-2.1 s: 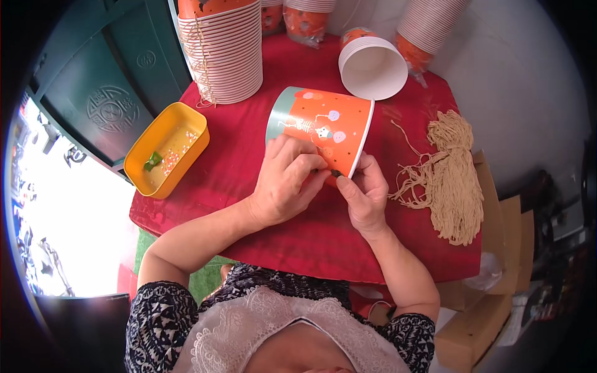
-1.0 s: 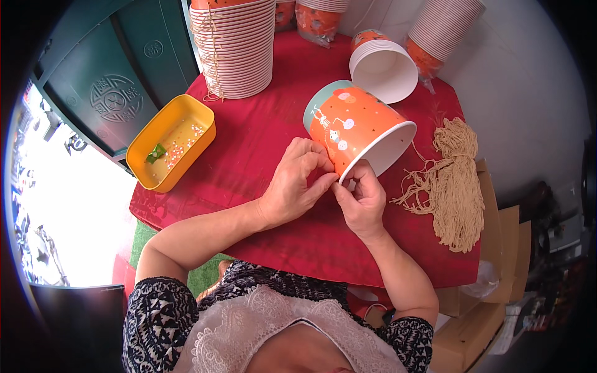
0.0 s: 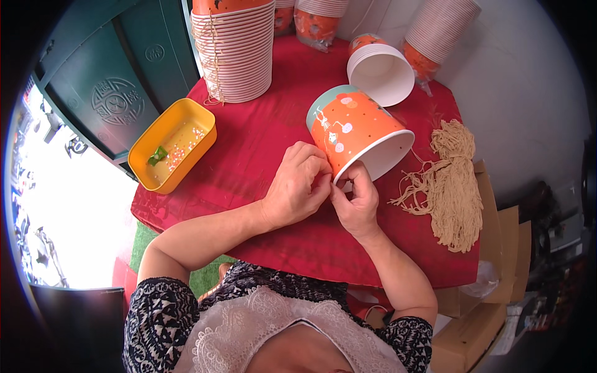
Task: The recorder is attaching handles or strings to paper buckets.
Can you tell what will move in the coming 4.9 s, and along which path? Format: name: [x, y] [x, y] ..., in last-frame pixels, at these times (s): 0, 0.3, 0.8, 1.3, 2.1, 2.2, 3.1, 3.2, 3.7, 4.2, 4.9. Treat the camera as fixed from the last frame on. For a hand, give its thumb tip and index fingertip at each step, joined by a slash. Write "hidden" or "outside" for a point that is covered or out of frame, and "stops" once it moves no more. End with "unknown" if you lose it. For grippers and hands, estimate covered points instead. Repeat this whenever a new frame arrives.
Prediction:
orange Halloween paper bucket: [359, 131] [359, 131] [360, 132] [366, 118] [368, 119] [367, 120] [364, 119] [363, 119] [367, 124] [351, 174] [343, 154]
left hand: [325, 179]/[324, 171] [324, 177]/[322, 171] [318, 171]/[318, 168] [310, 162]/[314, 160] [306, 157]/[306, 151] [305, 157]/[304, 151] [177, 119]/[174, 120] [167, 122]/[165, 123] [192, 102]/[185, 101] [322, 175]/[343, 99] [342, 150]/[324, 97]
right hand: [328, 183]/[337, 177] [329, 183]/[337, 176] [328, 184]/[339, 177] [368, 156]/[373, 157] [362, 158]/[368, 158] [362, 158]/[368, 158] [358, 160]/[362, 157] [359, 159]/[362, 157] [373, 153]/[377, 156] [376, 146]/[368, 159] [423, 187]/[421, 187]

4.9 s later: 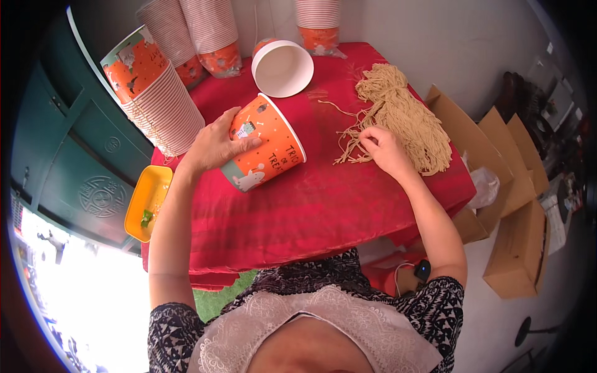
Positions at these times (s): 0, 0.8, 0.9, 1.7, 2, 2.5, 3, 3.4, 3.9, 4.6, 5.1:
orange Halloween paper bucket: [262, 145] [260, 143] [259, 144] [243, 139] [243, 143] [243, 143] [243, 143] [243, 143] [243, 143] [246, 161] [257, 163]
piece of beige twine: hidden hidden hidden [294, 170] [313, 157] [307, 182] [322, 193] [319, 192] [322, 186] [325, 185] [333, 174]
left hand: [261, 141]/[238, 112] [261, 150]/[236, 110] [261, 153]/[236, 110] [253, 161]/[212, 126] [228, 182]/[196, 147] [299, 206]/[289, 191] [284, 220]/[279, 218] [275, 233]/[272, 233] [201, 172]/[209, 160] [266, 193]/[260, 188] [250, 169]/[251, 154]
right hand: [365, 136]/[364, 137] [337, 136]/[337, 134] [337, 134]/[336, 131] [299, 171]/[295, 163] [318, 157]/[313, 149] [315, 178]/[308, 171] [285, 221]/[286, 202] [287, 226]/[289, 224] [303, 211]/[303, 214] [316, 201]/[319, 207] [301, 191]/[305, 198]

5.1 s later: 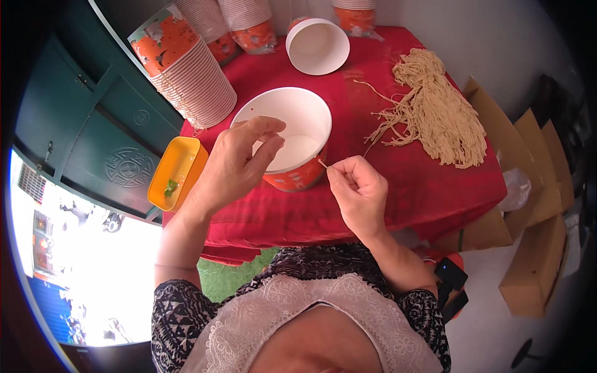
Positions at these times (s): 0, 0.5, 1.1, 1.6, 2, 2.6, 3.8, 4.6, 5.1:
orange Halloween paper bucket: [286, 138] [283, 137] [283, 137] [276, 136] [261, 106] [273, 114] [277, 110] [283, 106] [285, 103]
piece of beige twine: [365, 155] [363, 152] [364, 153] [330, 184] [324, 168] [341, 166] hidden [291, 174] [299, 177]
left hand: [278, 142]/[280, 128] [289, 149]/[291, 135] [305, 163]/[317, 156] [306, 165]/[304, 167] [292, 132]/[288, 134] [300, 135]/[300, 139] [303, 126]/[306, 131] [311, 135]/[310, 134] [308, 134]/[306, 135]
right hand: [330, 169]/[333, 177] [327, 166]/[330, 174] [320, 161]/[324, 169] [319, 149]/[325, 178] [299, 129]/[303, 140] [308, 126]/[321, 133] [312, 137]/[320, 144] [295, 162]/[298, 157] [319, 126]/[317, 117]

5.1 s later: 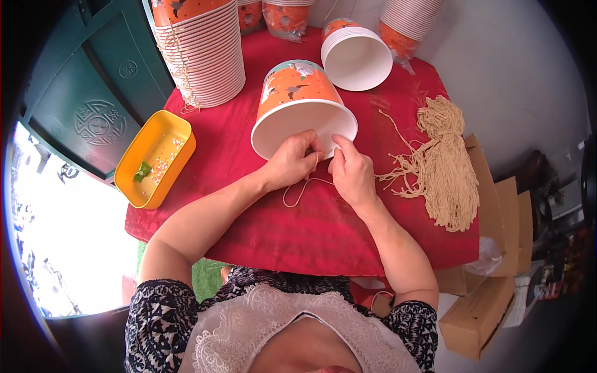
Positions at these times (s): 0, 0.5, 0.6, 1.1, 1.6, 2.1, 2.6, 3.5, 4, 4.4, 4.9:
left hand: [320, 155]/[318, 155] [322, 155]/[319, 154] [323, 152]/[320, 151] [320, 151]/[318, 152] [318, 155]/[317, 152] [317, 157]/[324, 150] [312, 153]/[312, 148] [314, 150]/[311, 147] [306, 140]/[305, 140] [308, 140]/[306, 143] [318, 145]/[314, 147]
right hand: [335, 151]/[334, 139] [329, 153]/[331, 153] [329, 154]/[330, 154] [328, 159]/[330, 159] [331, 149]/[333, 146] [331, 149]/[328, 142] [333, 148]/[329, 138] [326, 155]/[329, 153] [327, 167]/[330, 166] [332, 158]/[332, 157] [331, 159]/[328, 156]

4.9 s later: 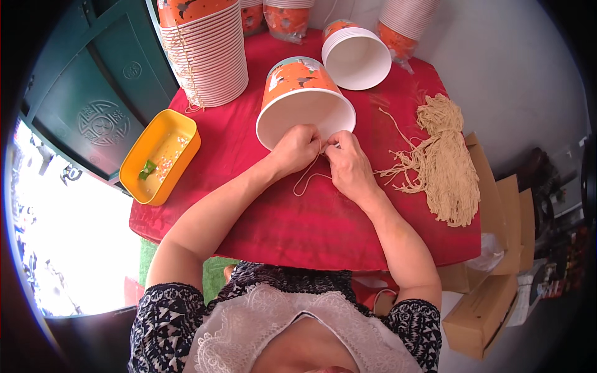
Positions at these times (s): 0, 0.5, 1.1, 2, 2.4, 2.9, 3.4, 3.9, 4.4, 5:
piece of beige twine: [302, 190] [303, 191] [302, 187] [306, 184] stops
right hand: [333, 156]/[330, 154] [330, 152]/[330, 150] [333, 156]/[336, 154] [326, 152]/[331, 144] [325, 149]/[330, 146] stops

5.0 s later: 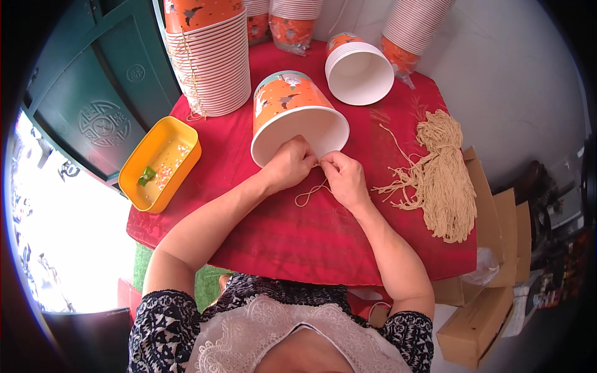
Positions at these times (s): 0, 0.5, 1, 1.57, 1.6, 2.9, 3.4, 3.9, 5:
orange Halloween paper bucket: [298, 119] [298, 120] [294, 120] [296, 121] [296, 119] [325, 207] [294, 152] stops
piece of beige twine: [309, 195] [309, 196] [307, 195] [308, 193] [308, 192] hidden [331, 184] [342, 198] [326, 175]
left hand: [313, 160]/[309, 162] [310, 160]/[308, 162] [308, 158]/[305, 160] [308, 156]/[305, 158] [309, 157]/[305, 158] [288, 249]/[283, 242] [301, 157]/[277, 154] [290, 191]/[290, 177] [316, 222]/[307, 223]
right hand: [324, 161]/[322, 161] [324, 162]/[324, 162] [329, 168]/[325, 164] [327, 166]/[329, 168] [327, 163]/[332, 166] [357, 159]/[358, 140] [346, 222]/[340, 233] [379, 227]/[363, 247] [324, 223]/[323, 210]

